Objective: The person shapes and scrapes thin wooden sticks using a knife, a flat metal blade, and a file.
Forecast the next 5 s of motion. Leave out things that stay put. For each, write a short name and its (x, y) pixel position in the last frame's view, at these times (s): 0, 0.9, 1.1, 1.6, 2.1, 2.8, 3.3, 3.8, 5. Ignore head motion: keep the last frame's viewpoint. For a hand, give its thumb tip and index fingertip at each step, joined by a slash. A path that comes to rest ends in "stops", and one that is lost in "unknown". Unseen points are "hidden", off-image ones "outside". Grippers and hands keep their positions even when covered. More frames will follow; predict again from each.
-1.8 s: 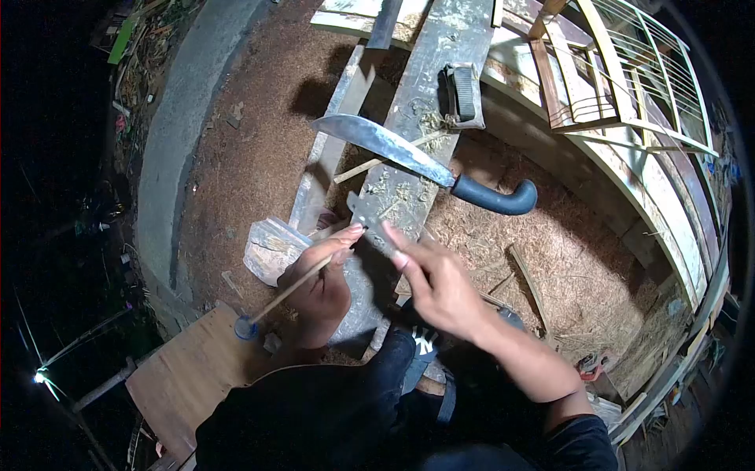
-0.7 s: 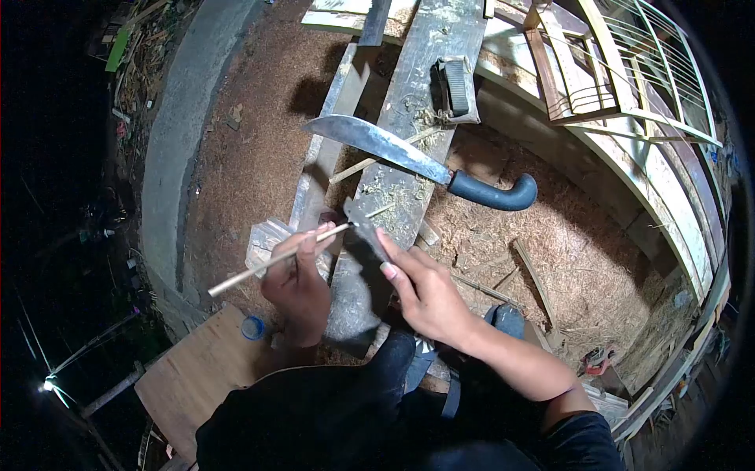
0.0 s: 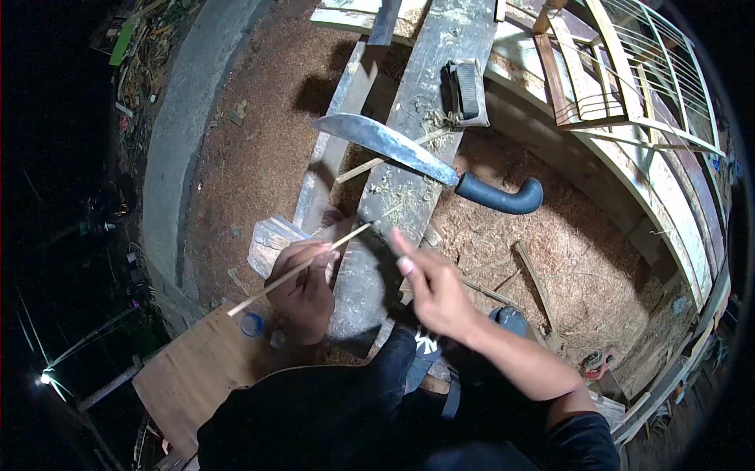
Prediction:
thin wooden stick: (314, 259) (330, 287) (331, 283) (306, 223) (310, 227) (312, 244) (301, 254) (310, 259) (324, 230)
flat metal blade with a hole: (392, 245) (407, 232) (415, 234) (438, 242) (394, 245) (400, 238) (404, 231) (412, 229) (456, 223)
left hand: (328, 249)/(326, 246) (347, 263)/(352, 263) (345, 261)/(349, 260) (300, 219)/(301, 216) (306, 218)/(305, 225) (316, 236)/(316, 240) (318, 238)/(318, 245) (322, 243)/(320, 250) (287, 214)/(314, 223)
right hand: (403, 265)/(397, 232) (416, 254)/(413, 224) (422, 245)/(417, 221) (441, 255)/(438, 232) (398, 263)/(396, 228) (407, 259)/(403, 229) (412, 254)/(408, 226) (418, 252)/(415, 228) (435, 235)/(434, 239)

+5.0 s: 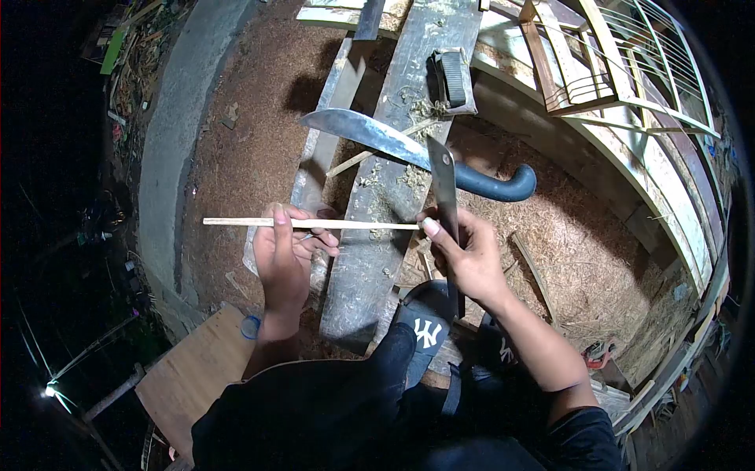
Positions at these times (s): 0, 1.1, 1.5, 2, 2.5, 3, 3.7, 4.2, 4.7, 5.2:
thin wooden stick: (313, 224) (331, 214) (337, 217) (361, 212) (345, 226) (302, 232) (308, 247) (308, 254) (316, 258) (322, 264)
flat metal blade with a hole: (447, 212) (465, 209) (475, 209) (497, 207) (491, 206) (430, 219) (410, 250) (358, 257) (368, 246) (331, 275)
left hand: (275, 209)/(302, 217) (297, 210)/(302, 199) (285, 213)/(291, 204) (285, 212)/(280, 206) (260, 240)/(255, 217) (246, 247)/(244, 240) (280, 251)/(272, 244) (285, 257)/(276, 255) (290, 266)/(284, 265) (290, 279)/(277, 276)
right hand: (427, 225)/(426, 229) (439, 219)/(437, 233) (444, 216)/(444, 228) (469, 204)/(466, 207) (463, 204)/(460, 208) (427, 249)/(436, 208) (405, 273)/(401, 238) (385, 303)/(368, 251) (385, 295)/(372, 251) (369, 324)/(350, 283)

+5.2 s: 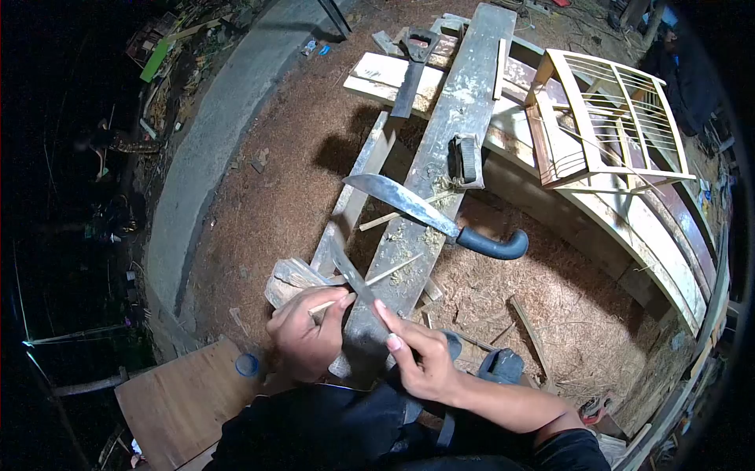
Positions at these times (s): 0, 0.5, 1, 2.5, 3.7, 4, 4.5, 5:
thin wooden stick: (368, 283) (374, 288) (374, 288) (384, 289) (377, 289) (374, 280) stops
flat metal blade with a hole: (368, 297) (371, 299) (378, 300) (376, 303) (416, 274) (392, 270) (392, 276) (395, 278)
left hand: (341, 292)/(334, 287) (354, 306)/(349, 299) (356, 305)/(353, 297) (352, 314)/(362, 308) (357, 298)/(355, 295) (355, 288)/(350, 285) (348, 299)/(344, 296) (344, 292)/(343, 289)
right hand: (393, 337)/(381, 304) (396, 338)/(386, 300) (404, 341)/(391, 306) (412, 334)/(398, 296) (421, 295)/(416, 271) (409, 310)/(404, 275) (411, 312)/(405, 280) (408, 319)/(402, 286)

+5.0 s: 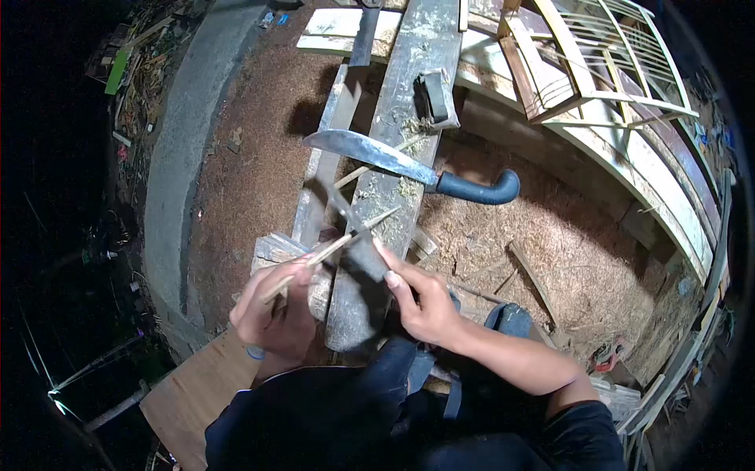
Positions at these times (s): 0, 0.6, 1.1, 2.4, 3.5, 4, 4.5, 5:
thin wooden stick: (330, 250) (341, 251) (343, 259) (335, 252) (344, 261) (352, 252) (343, 260) (341, 260)
flat metal blade with a hole: (365, 241) (369, 242) (382, 223) (365, 233) (352, 257) (354, 265) (373, 246) (401, 226)
left hand: (300, 269)/(297, 266) (317, 273)/(310, 268) (324, 277)/(299, 264) (309, 265)/(309, 263) (321, 283)/(281, 251) (321, 285)/(281, 253) (317, 279)/(303, 260) (321, 271)/(322, 271)
right hand: (386, 287)/(374, 249) (396, 281)/(386, 243) (398, 259)/(390, 229) (385, 291)/(372, 248) (389, 303)/(372, 259) (393, 295)/(379, 255) (396, 290)/(382, 250) (409, 262)/(401, 236)

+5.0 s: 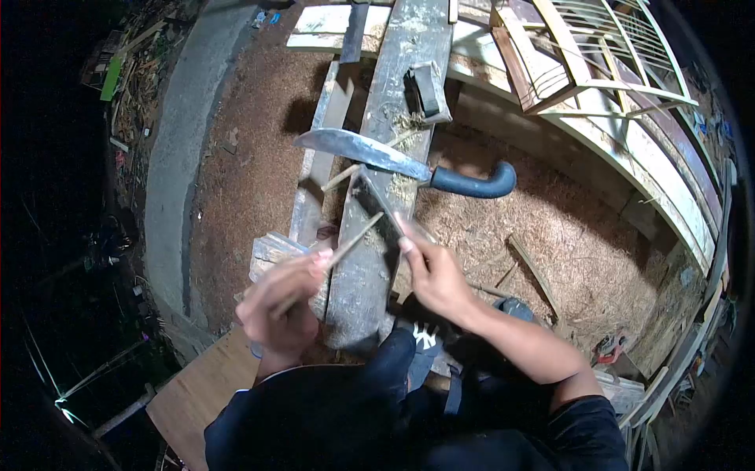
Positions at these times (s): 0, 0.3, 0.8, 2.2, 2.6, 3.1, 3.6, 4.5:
thin wooden stick: (329, 263) (320, 247) (323, 248) (319, 249) (318, 245) (302, 241) (361, 192) (431, 207)
flat metal blade with a hole: (394, 224) (370, 237) (337, 250) (353, 237) (363, 230) (391, 220) (570, 159) (577, 233)
left hand: (310, 274)/(310, 274) (291, 264)/(293, 260) (294, 261)/(294, 258) (287, 263)/(292, 258) (285, 263)/(287, 257) (266, 242)/(271, 238) (265, 176)/(284, 173) (351, 160)/(363, 166)
right hand: (403, 260)/(395, 234) (391, 275)/(386, 234) (377, 289)/(357, 242) (384, 285)/(363, 238) (383, 268)/(376, 225) (404, 254)/(402, 217) (551, 213)/(539, 200) (544, 264)/(540, 260)

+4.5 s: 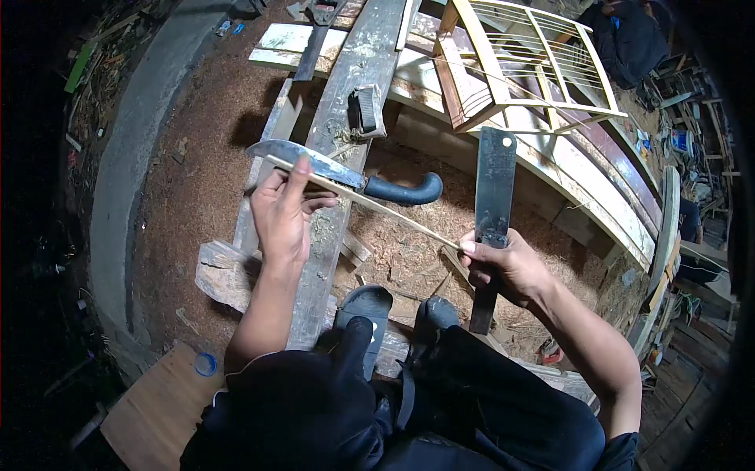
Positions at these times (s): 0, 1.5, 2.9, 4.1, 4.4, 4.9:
thin wooden stick: (363, 201) (520, 225) (467, 233) (483, 234) (495, 255) (481, 268)
flat metal blade with a hole: (492, 221) (523, 257) (448, 265) (477, 259) (466, 275) (474, 277)
left hand: (300, 161)/(309, 168) (459, 250)/(465, 254) (428, 282)/(418, 295) (438, 286)/(446, 291) (428, 286)/(431, 296) (409, 291)/(399, 309)
right hand: (463, 248)/(461, 247) (493, 274)/(492, 266) (454, 295)/(455, 258) (471, 284)/(480, 268) (472, 289)/(466, 288) (485, 287)/(476, 299)

